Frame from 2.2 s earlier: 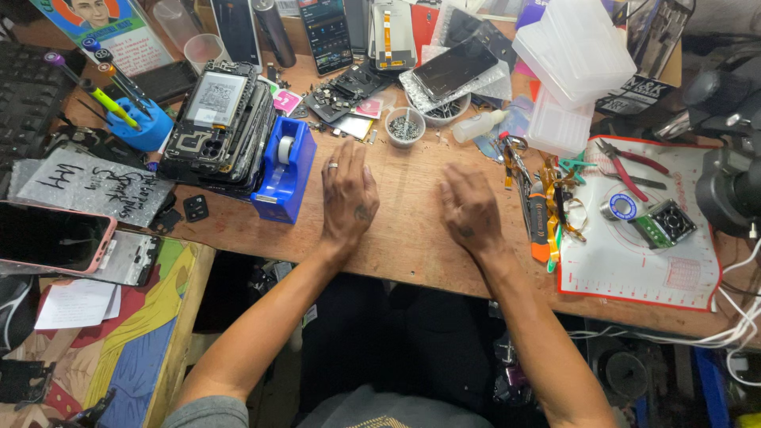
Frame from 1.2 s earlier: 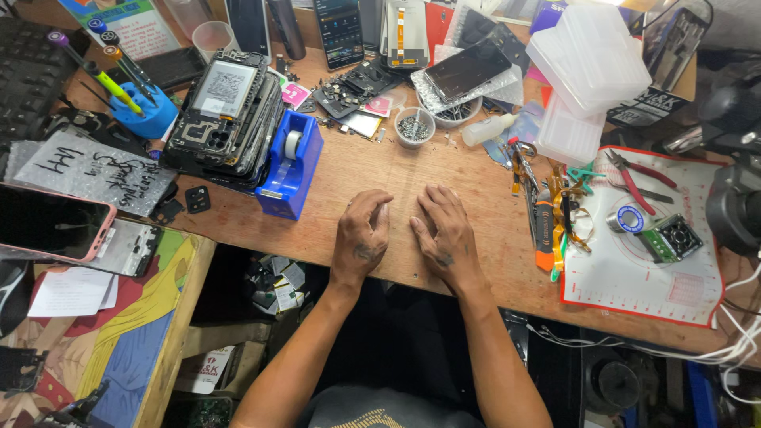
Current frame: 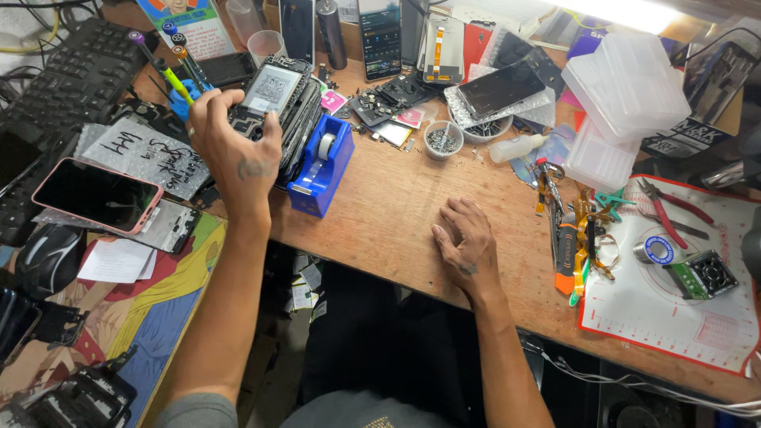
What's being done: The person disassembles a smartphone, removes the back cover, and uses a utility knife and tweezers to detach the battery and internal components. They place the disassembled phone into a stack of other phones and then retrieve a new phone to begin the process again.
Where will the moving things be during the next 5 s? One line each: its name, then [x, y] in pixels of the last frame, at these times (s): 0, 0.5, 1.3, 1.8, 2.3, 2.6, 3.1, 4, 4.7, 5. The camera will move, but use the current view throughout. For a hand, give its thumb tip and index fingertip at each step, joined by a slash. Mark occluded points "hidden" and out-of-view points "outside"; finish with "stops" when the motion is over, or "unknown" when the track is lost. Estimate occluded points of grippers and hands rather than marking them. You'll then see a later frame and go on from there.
opened black smartphone with white battery: [269, 97] [266, 99] [342, 111] [440, 218] [424, 230] [418, 247] [420, 250] [424, 254] [426, 257] [421, 250]
black plastic motherboard cover: [247, 122] [270, 129] [309, 141] [407, 211] [409, 198] [426, 210] [429, 214] [439, 219] [442, 222] [431, 214]
left hand: [271, 116]/[240, 98] [292, 120]/[245, 90] [353, 154]/[307, 108] [423, 246]/[406, 183] [403, 225]/[403, 199] [406, 222]/[405, 195] [407, 227]/[411, 197] [414, 230]/[420, 198] [417, 232]/[422, 200] [413, 237]/[408, 196]
right hand: [436, 228]/[443, 210] [435, 227]/[442, 211] [444, 222]/[452, 204] [471, 229]/[477, 200] [446, 253]/[451, 235] [448, 237]/[454, 216] [431, 236]/[448, 206] [437, 242]/[457, 213] [438, 244]/[455, 218] [432, 235]/[448, 208]

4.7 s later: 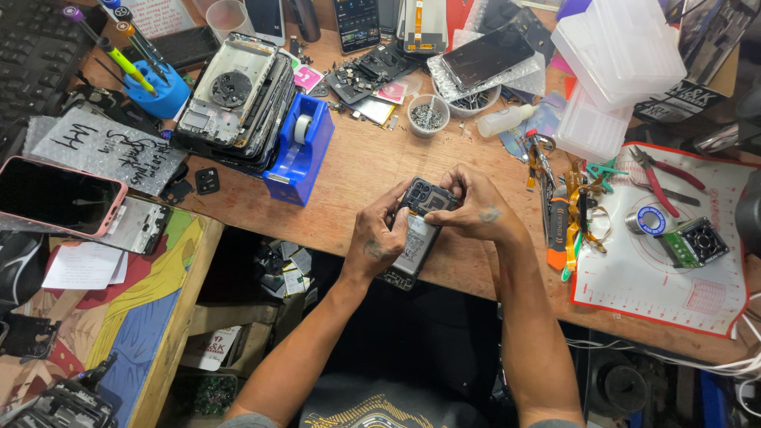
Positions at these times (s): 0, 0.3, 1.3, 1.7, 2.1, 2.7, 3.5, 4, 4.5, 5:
opened black smartphone with white battery: [415, 235] [410, 228] [413, 221] [418, 223] [416, 221] [416, 218] [408, 213] [406, 211] [396, 206] [400, 208]
black plastic motherboard cover: [430, 199] [419, 191] [423, 183] [431, 185] [435, 188] [427, 182] [417, 176] [413, 173] [401, 170] [405, 170]
metal tweezers: hidden hidden hidden hidden hidden hidden [545, 172] [590, 146] [562, 140] [498, 169]
small screwdriver with red cap: [537, 156] [537, 156] [537, 156] [537, 156] [537, 156] [537, 156] [537, 156] [537, 156] [547, 134] [470, 173]
left hand: [404, 211]/[410, 176] [400, 215]/[394, 173] [400, 211]/[399, 170] [425, 212]/[418, 173] [440, 223]/[432, 183] [440, 218]/[419, 173] [432, 212]/[409, 170] [425, 210]/[405, 170] [412, 206]/[393, 168] [416, 208]/[396, 170]
right hand: [427, 221]/[445, 194] [421, 212]/[437, 183] [454, 196]/[455, 167] [451, 199]/[451, 169] [453, 196]/[451, 172] [475, 196]/[478, 183] [542, 205]/[553, 209] [586, 160]/[592, 151] [553, 151]/[562, 153] [487, 175]/[497, 177]

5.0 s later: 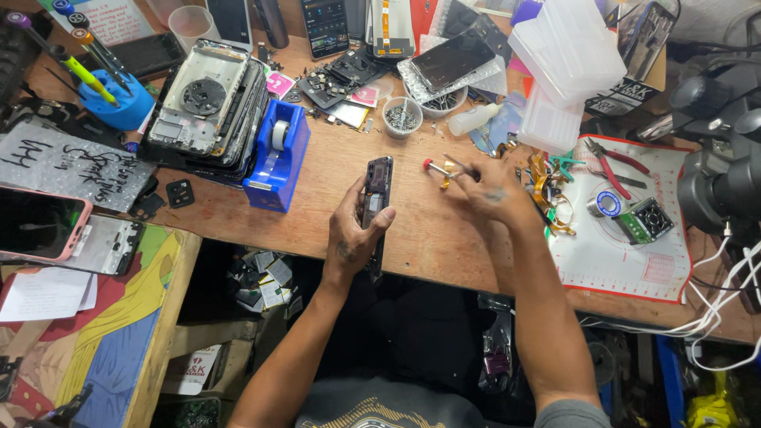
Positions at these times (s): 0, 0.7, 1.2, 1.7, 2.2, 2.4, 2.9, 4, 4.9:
black plastic motherboard cover: [379, 175] [374, 175] [378, 176] [381, 178] [382, 178] [383, 178] [383, 180] [383, 183] [336, 177]
metal tweezers: [466, 170] [473, 167] [511, 169] [554, 158] [447, 213] [448, 213] [446, 209] [442, 198] [483, 196]
small screwdriver with red cap: [445, 172] [427, 185] stops
small amber flex cable: [447, 178] [427, 190] stops
left hand: [393, 210]/[370, 175] [390, 209]/[366, 173] [395, 210]/[367, 176] [398, 211]/[371, 175] [401, 213]/[372, 174] [402, 213]/[373, 175] [404, 214]/[376, 174] [402, 202]/[377, 183] [356, 189]/[362, 206]
right hand: [457, 176]/[465, 178] [459, 166]/[467, 170] [497, 159]/[494, 156] [575, 155]/[555, 159] [439, 214]/[437, 206] [439, 213]/[438, 205] [437, 208]/[433, 201] [422, 197]/[415, 190] [465, 194]/[449, 190]

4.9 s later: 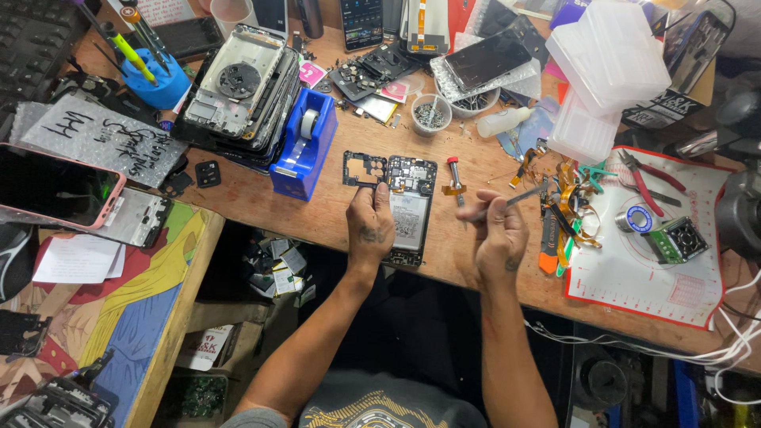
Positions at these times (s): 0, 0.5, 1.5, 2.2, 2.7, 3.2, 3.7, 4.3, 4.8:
opened black smartphone with white battery: [407, 212] [409, 213] [411, 221] [413, 205] [407, 206] [406, 202] [420, 201] [438, 194] [439, 195]
black plastic motherboard cover: [364, 169] [370, 171] [348, 157] [234, 184] [237, 190] stops
metal tweezers: [511, 201] [479, 190] [489, 200] stops
left hand: [383, 183]/[387, 200] [382, 186]/[387, 198] [395, 193]/[391, 181] [400, 189]/[393, 172] [389, 190]/[387, 175] [387, 191]/[398, 198] [398, 189]/[407, 208] [411, 190]/[426, 206] [408, 207]/[419, 220]
right hand: [493, 197]/[477, 192] [486, 193]/[498, 182] [375, 162]/[382, 154] [255, 194]/[251, 182] [436, 194]/[438, 181] [423, 216]/[417, 206] [445, 207]/[427, 207] [455, 203]/[441, 203] [461, 202]/[438, 197]

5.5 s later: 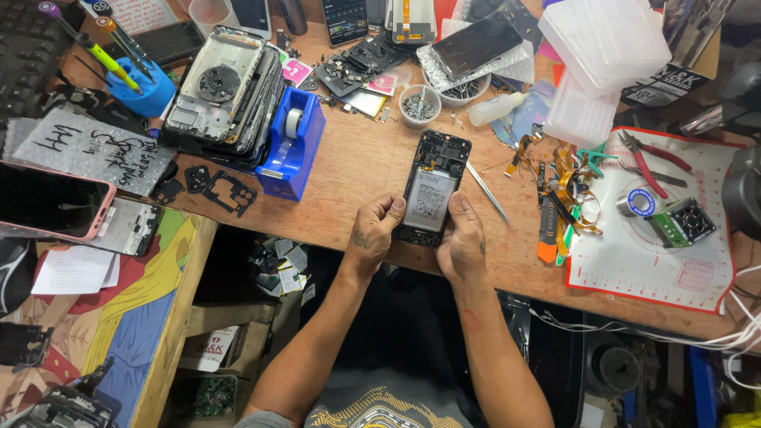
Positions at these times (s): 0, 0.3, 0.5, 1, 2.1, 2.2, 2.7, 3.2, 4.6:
opened black smartphone with white battery: [432, 188] [430, 185] [429, 187] [430, 184] [412, 185] [412, 185] [400, 181] [400, 183] [391, 185]
orange and black utility knife: [548, 224] [548, 224] [548, 224] [548, 224] [548, 224] [548, 224] [548, 224] [546, 207] [446, 207]
left hand: [402, 198]/[418, 207] [401, 198]/[416, 210] [401, 196]/[415, 209] [415, 224]/[419, 194] [395, 196]/[403, 193] [395, 198]/[402, 194] [397, 200]/[397, 192] [405, 210]/[397, 188] [392, 195]/[393, 192]
right hand: [457, 196]/[440, 189] [456, 192]/[436, 188] [455, 191]/[436, 187] [450, 192]/[437, 185] [462, 201]/[472, 194] [467, 201]/[473, 189] [480, 207]/[487, 196] [542, 224]/[559, 207] [440, 208]/[440, 190]

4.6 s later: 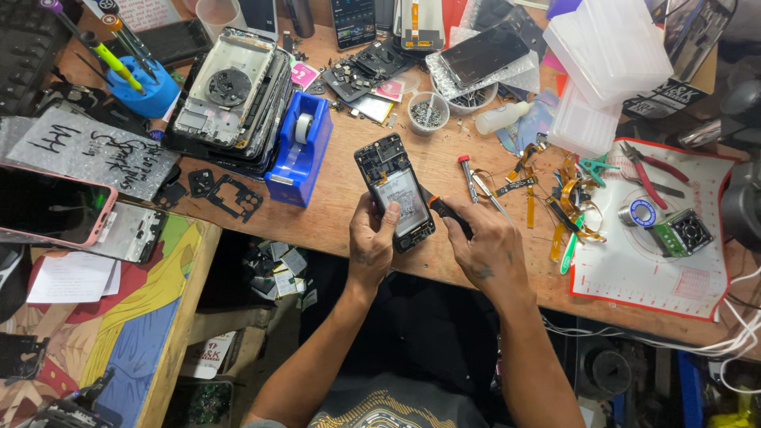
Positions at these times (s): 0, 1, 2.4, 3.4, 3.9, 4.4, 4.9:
orange and black utility knife: [454, 218] [468, 212] [456, 201] [463, 183] stops
small translucent squeeze bottle: [501, 118] [501, 118] [501, 118] [537, 132] [498, 207] [463, 202] [458, 204]
right hand: [446, 217]/[446, 199] [466, 216]/[457, 198] [454, 188]/[457, 172] [528, 148]/[532, 138] [499, 221]/[515, 194] [461, 212]/[475, 187] [452, 214]/[465, 190]

